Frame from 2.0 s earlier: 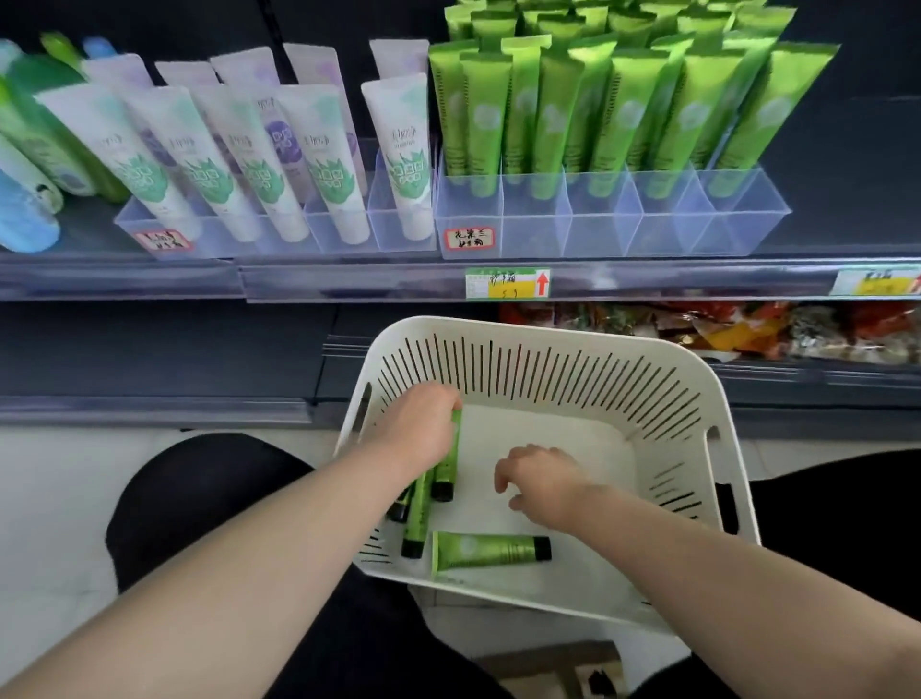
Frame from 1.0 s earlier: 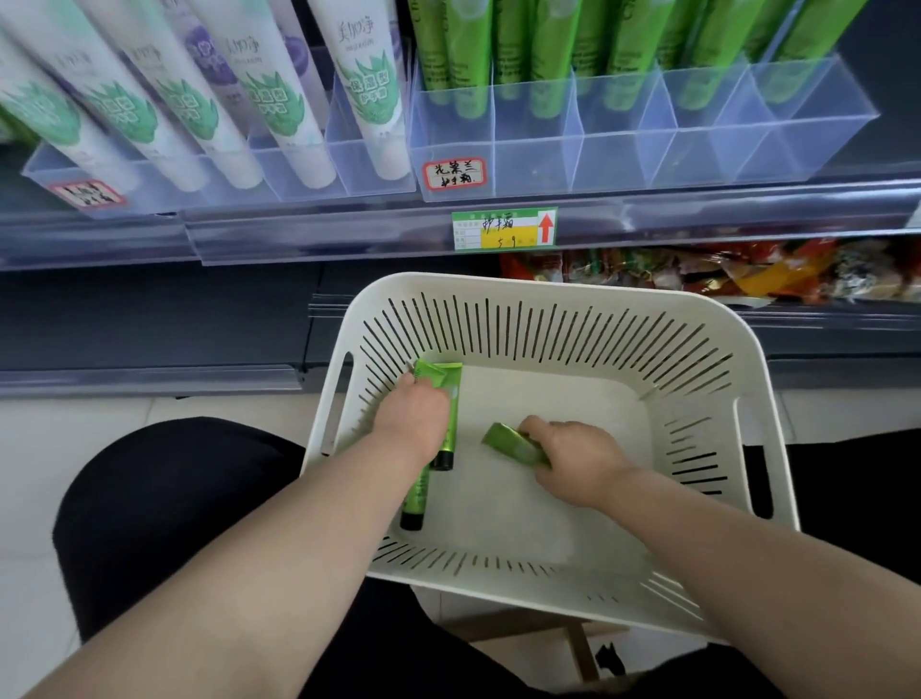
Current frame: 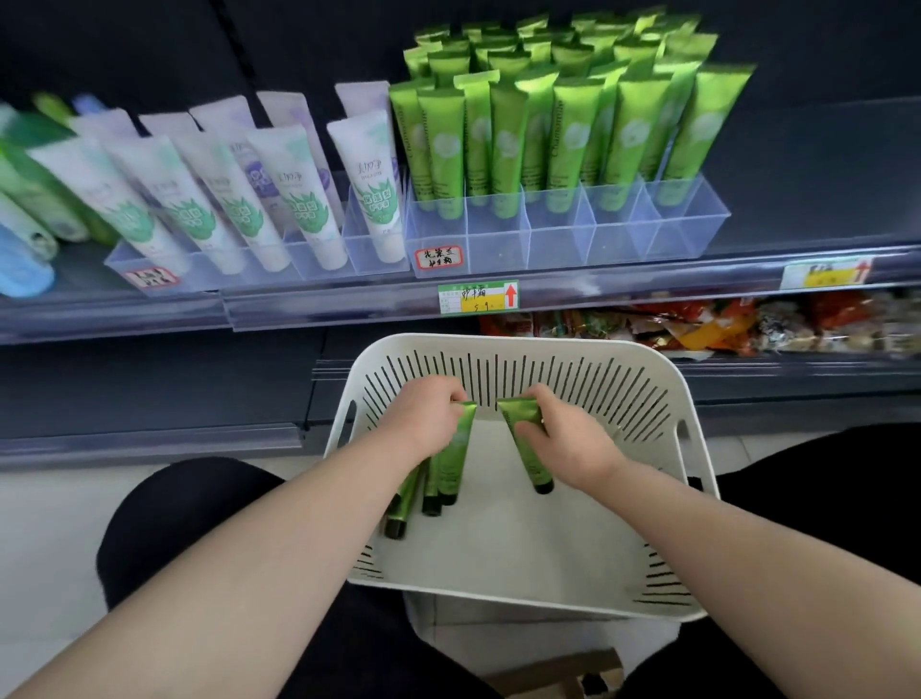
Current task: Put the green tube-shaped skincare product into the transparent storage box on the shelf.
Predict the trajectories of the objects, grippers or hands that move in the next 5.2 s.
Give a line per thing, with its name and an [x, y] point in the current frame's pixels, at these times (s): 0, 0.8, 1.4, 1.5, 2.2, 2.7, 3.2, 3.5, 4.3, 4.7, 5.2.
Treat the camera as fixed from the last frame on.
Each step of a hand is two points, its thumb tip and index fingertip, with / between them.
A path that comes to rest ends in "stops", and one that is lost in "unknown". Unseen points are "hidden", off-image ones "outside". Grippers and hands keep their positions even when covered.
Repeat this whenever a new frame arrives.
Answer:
green tube with black cap: [528, 444] [719, 160] [702, 175] [698, 182] [696, 194] [706, 186] [716, 177] stops
green tube with black cap: [453, 453] [599, 197] [645, 143] [642, 155] [640, 186] [648, 179] stops
green tube with black cap: [432, 483] [432, 483] [432, 483] [432, 483] [432, 483] [432, 483] [432, 483] [432, 483] [432, 483] [478, 478] [504, 491]
green tube with black cap: hidden [407, 458] [407, 458] [407, 458] [407, 458] [407, 458] [407, 458] [407, 458] [429, 455] [450, 494] [450, 500]
left hand: [461, 402]/[465, 404] [620, 79]/[632, 79] [686, 28]/[689, 26] [680, 45]/[685, 46] [673, 83]/[682, 75] [634, 114]/[643, 105] [466, 309]/[474, 304] [421, 407]/[429, 405] [416, 465]/[427, 457] [442, 480]/[450, 478] [451, 463]/[438, 445]
right hand: [516, 416]/[517, 404] [776, 54]/[756, 51] [744, 103]/[727, 95] [747, 124]/[721, 102] [752, 107]/[727, 68] [723, 167]/[694, 116] [553, 361]/[522, 330] [518, 415]/[488, 396] [470, 475]/[439, 466] [501, 489]/[481, 480] [502, 487]/[510, 479]

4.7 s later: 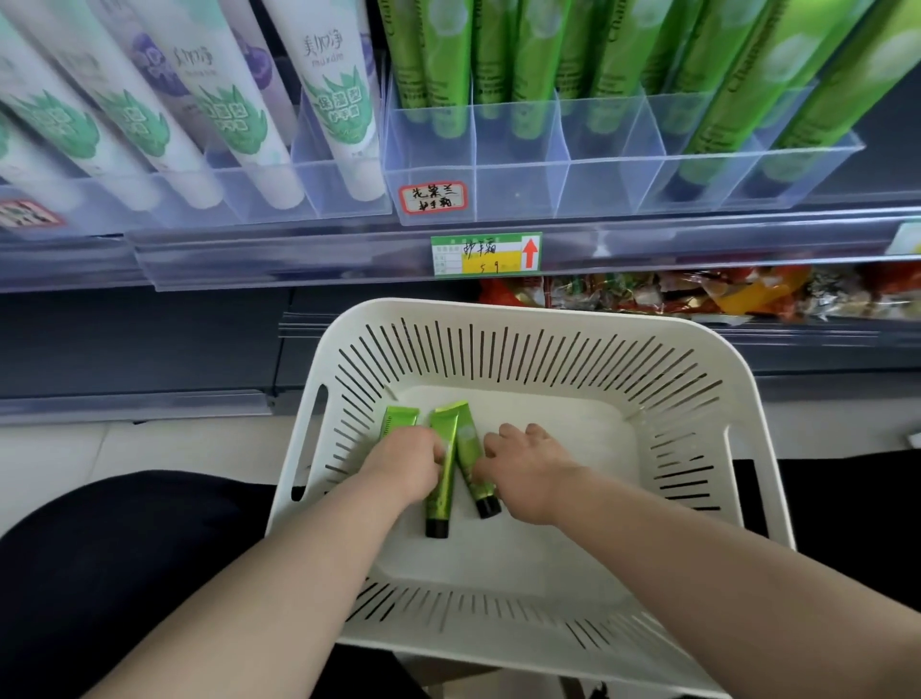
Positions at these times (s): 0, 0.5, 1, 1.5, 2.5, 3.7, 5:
green tube with black cap: [475, 461] [504, 476] [518, 453] [544, 414] [784, 19] [634, 70] [645, 68]
green tube with black cap: [442, 470] [441, 476] [445, 478] [462, 441] [583, 22] [540, 67] [540, 65]
left hand: [434, 465]/[442, 462] [444, 445]/[428, 423] [456, 453]/[428, 417] [480, 419]/[473, 405] outside outside [441, 261]/[446, 246]
right hand: [502, 479]/[478, 466] [503, 476]/[511, 464] [512, 456]/[517, 437] [537, 404]/[535, 391] outside outside [549, 309]/[511, 261]

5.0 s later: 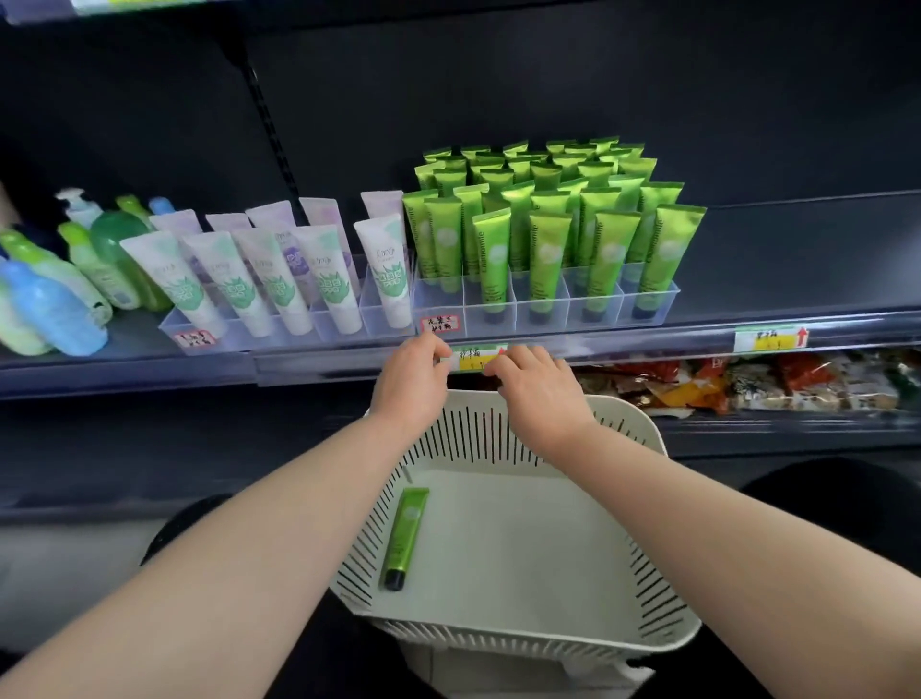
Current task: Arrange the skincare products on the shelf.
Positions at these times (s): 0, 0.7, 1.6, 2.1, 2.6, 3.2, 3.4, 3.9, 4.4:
green tube with black cap: [404, 538] [411, 515] [462, 522] [478, 425] [448, 252] [454, 258] [455, 261] [466, 284] hidden
left hand: [444, 358]/[447, 350] [405, 528]/[409, 521] [450, 521]/[453, 504] [480, 408]/[468, 400] [439, 228]/[432, 198] [443, 232]/[440, 212] [441, 241]/[437, 220] [495, 177]/[500, 148] [650, 158]/[657, 141]
right hand: [511, 385]/[486, 357] [504, 488]/[483, 471] [513, 502]/[500, 488] [527, 434]/[511, 413] [553, 297]/[542, 273] [574, 293]/[560, 273] [589, 294]/[574, 276] [651, 268]/[635, 252] [700, 232]/[717, 193]

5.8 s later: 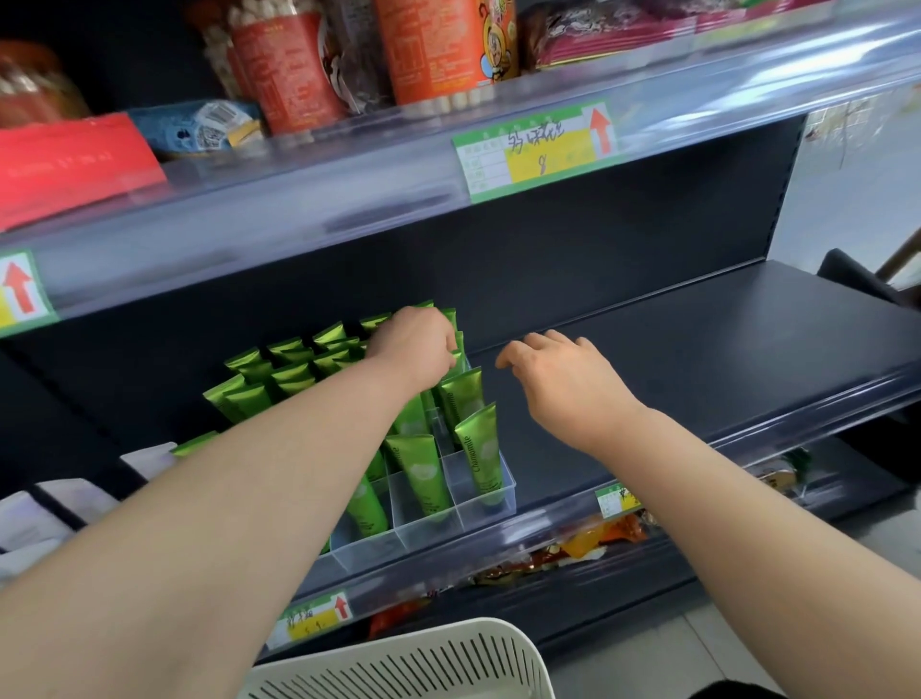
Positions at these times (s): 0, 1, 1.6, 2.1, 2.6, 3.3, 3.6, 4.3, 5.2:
left hand: [453, 354]/[452, 346] [416, 395]/[417, 388] [395, 358]/[392, 360] [397, 363]/[402, 359] [351, 370]/[359, 365] [333, 392]/[344, 383] [340, 411]/[354, 401] [314, 402]/[319, 395] [267, 395]/[279, 385]
right hand: [531, 368]/[496, 347] [407, 430]/[411, 424] [407, 414]/[420, 420] [471, 394]/[430, 377] [381, 402]/[372, 398] [343, 452]/[354, 456] [355, 417]/[361, 428] [391, 414]/[368, 409] [291, 438]/[275, 423]

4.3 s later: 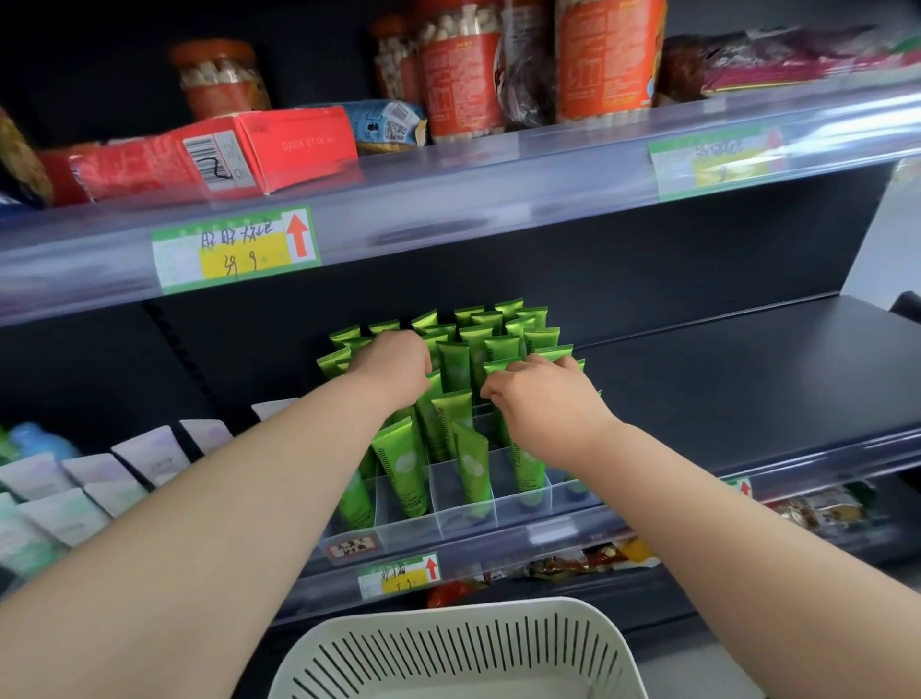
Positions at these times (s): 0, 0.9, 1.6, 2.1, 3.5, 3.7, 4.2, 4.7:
left hand: [424, 376]/[426, 372] [391, 363]/[400, 356] [366, 381]/[381, 375] [378, 395]/[399, 389] [376, 365]/[389, 364] [339, 367]/[355, 363] [289, 379]/[312, 379] [335, 402]/[349, 392]
right hand: [508, 391]/[482, 386] [426, 400]/[408, 386] [395, 432]/[394, 435] [457, 402]/[427, 398] [430, 395]/[432, 400] [372, 410]/[364, 395] [336, 439]/[335, 444] [359, 425]/[356, 424]

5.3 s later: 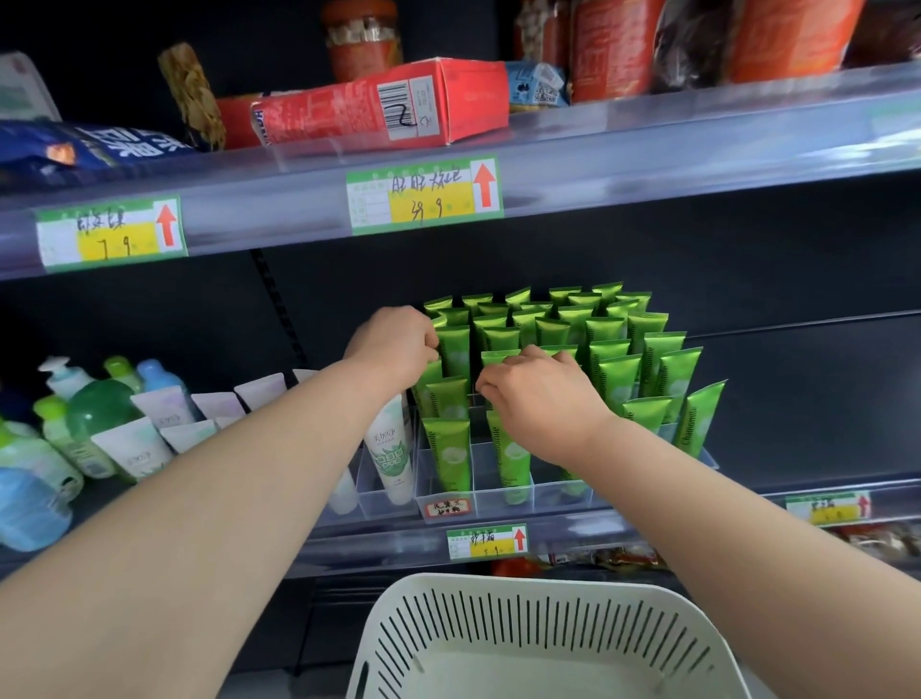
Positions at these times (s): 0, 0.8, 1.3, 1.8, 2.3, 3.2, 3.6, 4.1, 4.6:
green tube with black cap: [698, 421] [698, 421] [698, 421] [698, 421] [698, 421] [698, 421] [757, 419] [835, 413] [915, 405]
green tube with black cap: [645, 415] [645, 415] [645, 415] [645, 415] [645, 415] [645, 415] [704, 423] [782, 417] [861, 413]
green tube with black cap: [593, 458] [593, 458] [593, 458] [593, 458] [593, 458] [593, 458] [687, 465] [789, 458] [883, 444]
green tube with black cap: [512, 457] [512, 457] [512, 457] [512, 457] [512, 457] [512, 457] [582, 448] [660, 439] [738, 429]
green tube with black cap: [450, 457] [450, 457] [450, 457] [450, 457] [450, 457] [450, 457] [513, 446] [588, 436] [663, 428]
transparent divided storage box: [566, 478] [566, 478] [566, 478] [566, 478] [566, 478] [578, 480] [625, 475] [696, 468] [764, 456]
left hand: [431, 348]/[435, 344] [447, 348]/[457, 345] [422, 340]/[440, 330] [423, 419]/[444, 403] [408, 520]/[427, 486] [433, 521]/[451, 496] [490, 515]/[504, 479] [568, 502]/[574, 477] [643, 497]/[648, 466]
right hand: [496, 383]/[482, 383] [501, 375]/[500, 380] [520, 387]/[502, 374] [582, 490]/[564, 464] [596, 525]/[589, 456] [607, 519]/[612, 473] [652, 513]/[663, 471] [728, 500]/[741, 464] [791, 496]/[812, 462]

